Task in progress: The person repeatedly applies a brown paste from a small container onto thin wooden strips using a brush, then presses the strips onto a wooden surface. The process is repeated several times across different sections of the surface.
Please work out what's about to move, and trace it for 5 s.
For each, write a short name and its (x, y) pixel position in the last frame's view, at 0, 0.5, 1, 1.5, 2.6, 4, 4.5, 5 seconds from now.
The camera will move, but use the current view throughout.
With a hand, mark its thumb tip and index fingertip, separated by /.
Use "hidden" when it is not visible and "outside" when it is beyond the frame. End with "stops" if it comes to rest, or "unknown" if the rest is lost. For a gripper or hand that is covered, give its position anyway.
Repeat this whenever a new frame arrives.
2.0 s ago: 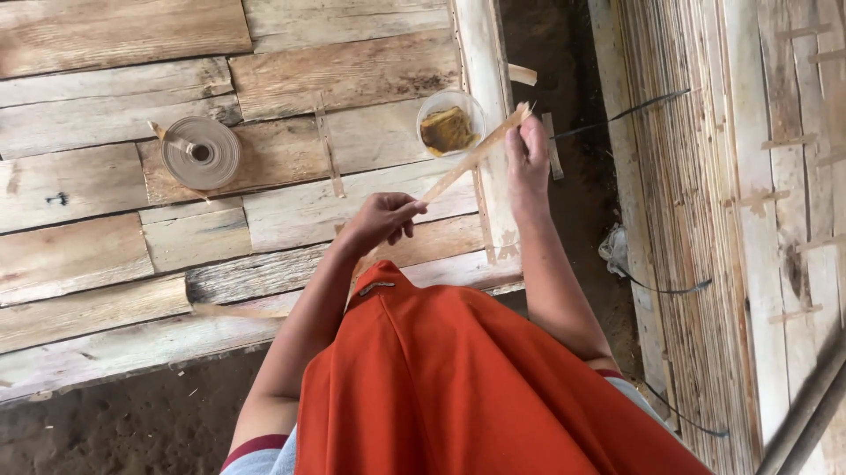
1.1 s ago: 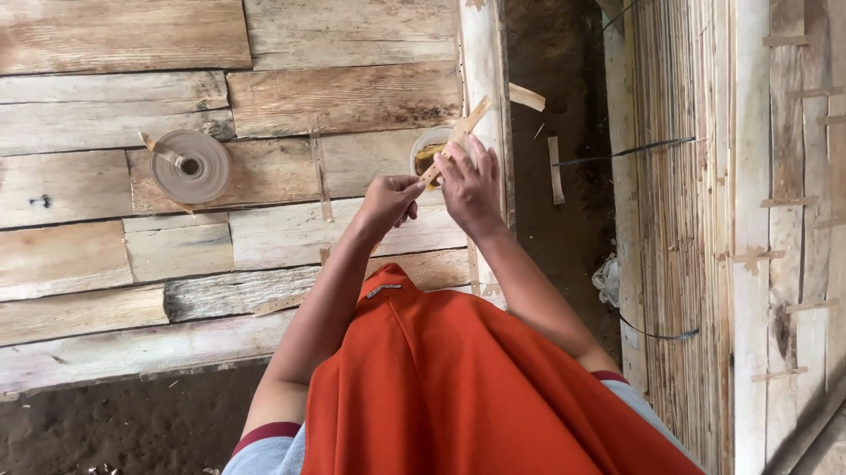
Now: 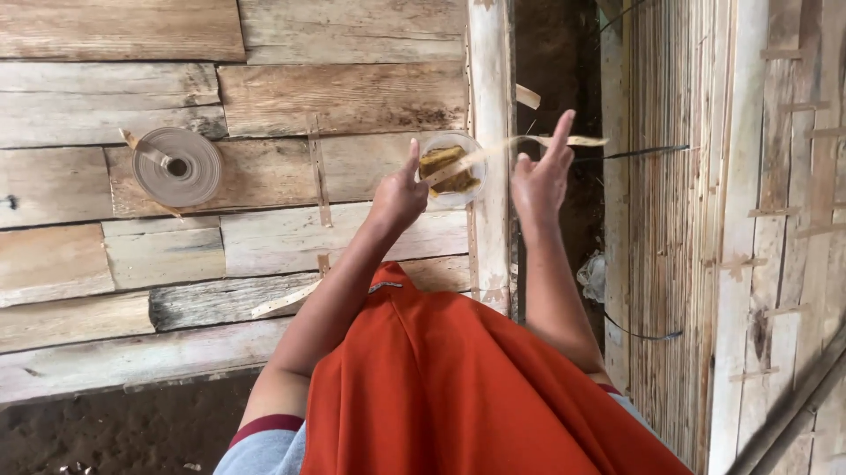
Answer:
perforated brown paper tape strip: (463, 164) (472, 154) (469, 153) (411, 182) (260, 286) (167, 92) (223, 109) (259, 125)
left hand: (425, 183)/(418, 145) (431, 182)/(422, 141) (417, 181)/(414, 141) (389, 200)/(402, 163) (243, 292)/(244, 225) outside outside outside
right hand: (524, 161)/(571, 110) (441, 217)/(426, 172) (454, 210)/(430, 166) (456, 207)/(434, 159) (222, 211)/(266, 179) (185, 61)/(204, 85) (197, 22)/(201, 29) (205, 39)/(207, 47)

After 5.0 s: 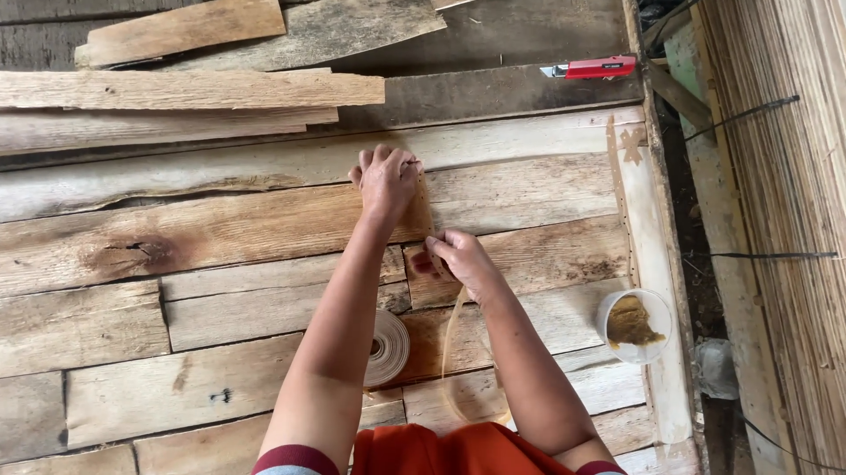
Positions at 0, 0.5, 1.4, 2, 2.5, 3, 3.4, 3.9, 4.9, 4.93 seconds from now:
perforated brown paper tape strip: (456, 303) (429, 228) (424, 221) (430, 234) (433, 238) stops
left hand: (415, 169)/(409, 164) (417, 169)/(408, 167) (424, 186)/(425, 166) (426, 187)/(427, 164) (428, 185)/(428, 163) (426, 187)/(428, 165) (405, 194)/(427, 164) (424, 190)/(428, 167) (436, 215)/(424, 169) (437, 214)/(424, 169)
right hand: (424, 243)/(422, 246) (422, 236)/(420, 243) (420, 243)/(420, 249) (429, 255)/(425, 252) (439, 255)/(439, 248) (432, 262)/(432, 251) (438, 262)/(447, 252) (444, 263)/(452, 259) (434, 265)/(437, 265) (434, 265)/(437, 266)

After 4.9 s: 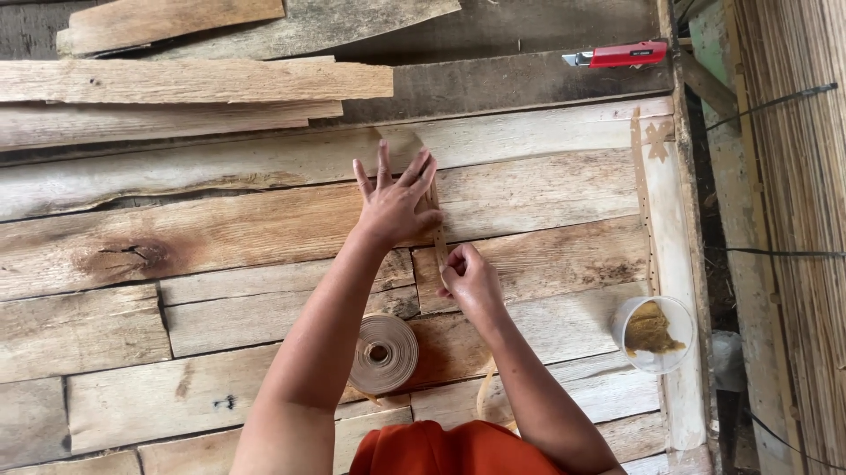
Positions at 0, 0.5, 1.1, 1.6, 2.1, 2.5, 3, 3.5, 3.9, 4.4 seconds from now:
perforated brown paper tape strip: (442, 248) (441, 252) (442, 258) (441, 246) (440, 239) (441, 240) (511, 227) (511, 224) (512, 218) (510, 207)
left hand: (446, 215)/(433, 166) (443, 218)/(446, 203) (446, 239)/(445, 201) (449, 267)/(444, 203) stops
right hand: (443, 270)/(446, 270) (448, 266)/(451, 265) (442, 270)/(452, 264) (445, 273)/(454, 262) (453, 276)/(446, 261) (421, 283)/(416, 273) (436, 191)/(463, 167) (432, 185)/(464, 165) (434, 180)/(469, 161) (424, 158)/(472, 151)

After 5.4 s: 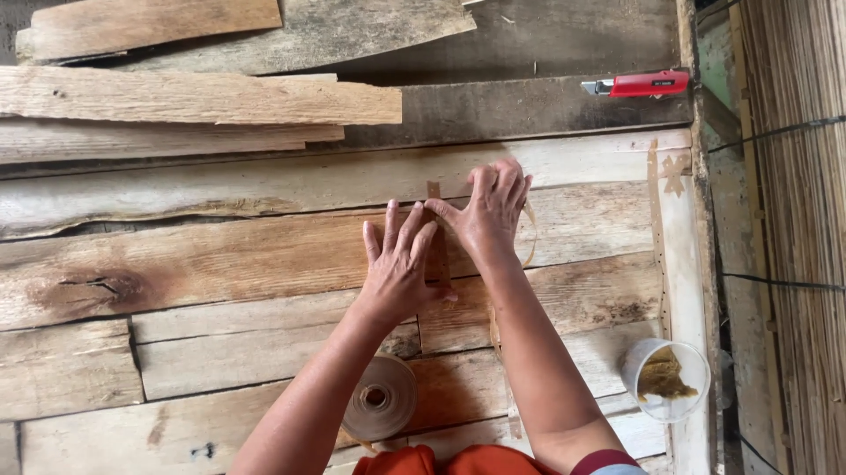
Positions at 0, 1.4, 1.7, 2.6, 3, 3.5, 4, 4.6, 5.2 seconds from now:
perforated brown paper tape strip: (531, 244) (531, 268) (522, 262) (523, 255) (524, 255) (526, 248) (532, 252) (547, 300) (557, 372)
left hand: (453, 303)/(437, 224) (427, 256)/(424, 212) (429, 256)/(424, 213) (430, 258)/(433, 216) (428, 255)/(435, 214) (431, 253)/(433, 212) (431, 253)/(429, 210) (422, 263)/(438, 222) (437, 281)/(462, 245)
right hand: (427, 204)/(474, 184) (442, 213)/(478, 195) (429, 200)/(470, 187) (430, 200)/(469, 184) (430, 196)/(471, 183) (432, 198)/(473, 184) (440, 198)/(476, 183) (435, 261)/(473, 236) (483, 329)/(496, 318)

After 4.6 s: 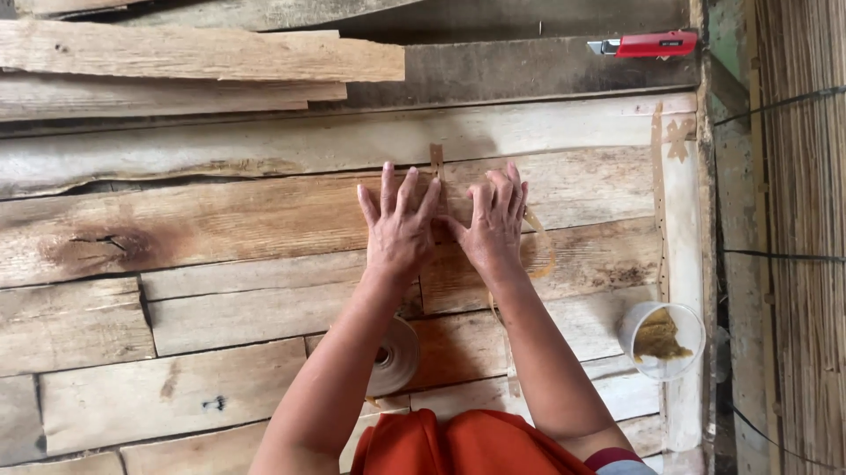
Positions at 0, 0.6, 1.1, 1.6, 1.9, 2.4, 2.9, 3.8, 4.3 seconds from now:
perforated brown paper tape strip: (545, 261) (553, 327) (558, 460) (547, 435) (448, 414) (387, 212) (391, 216) (438, 269) (621, 421)
left hand: (422, 224)/(438, 183) (437, 240)/(461, 203) (548, 460)/(544, 454) (513, 462)/(519, 445) (430, 350)/(444, 347) (375, 138)/(391, 147) (357, 138)/(371, 138) (462, 217)/(472, 208) (566, 455)/(569, 430)
right hand: (435, 224)/(473, 199) (481, 286)/(494, 275) outside/(617, 472) (601, 428)/(629, 410) (568, 250)/(582, 215) (462, 129)/(446, 104) (437, 82)/(433, 79) (490, 211)/(470, 195) (700, 396)/(656, 363)

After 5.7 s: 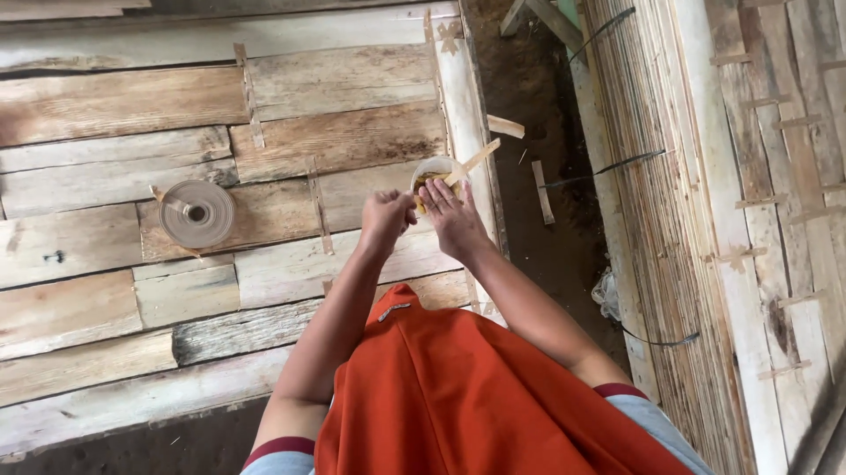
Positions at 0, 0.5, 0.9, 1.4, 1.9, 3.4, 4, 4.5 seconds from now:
perforated brown paper tape strip: (463, 168) (401, 167) (352, 238) (180, 276) (108, 295) (164, 217) (184, 187) (219, 179)
roll of brown paper tape: (197, 214) (197, 214) (197, 214) (197, 214) (189, 212) (57, 237) stops
left hand: (409, 196)/(414, 207) (356, 194)/(380, 195) (347, 273)/(344, 239) (162, 273)/(172, 259) (84, 281)/(98, 273) (132, 197)/(194, 208) (158, 131)/(162, 133) (201, 108)/(197, 106)
right hand: (446, 230)/(420, 192) (440, 230)/(421, 192) (355, 185)/(360, 165) (193, 296)/(201, 277) (156, 253)/(168, 226) (150, 209)/(154, 220) (190, 216)/(194, 226) (211, 199)/(218, 209)

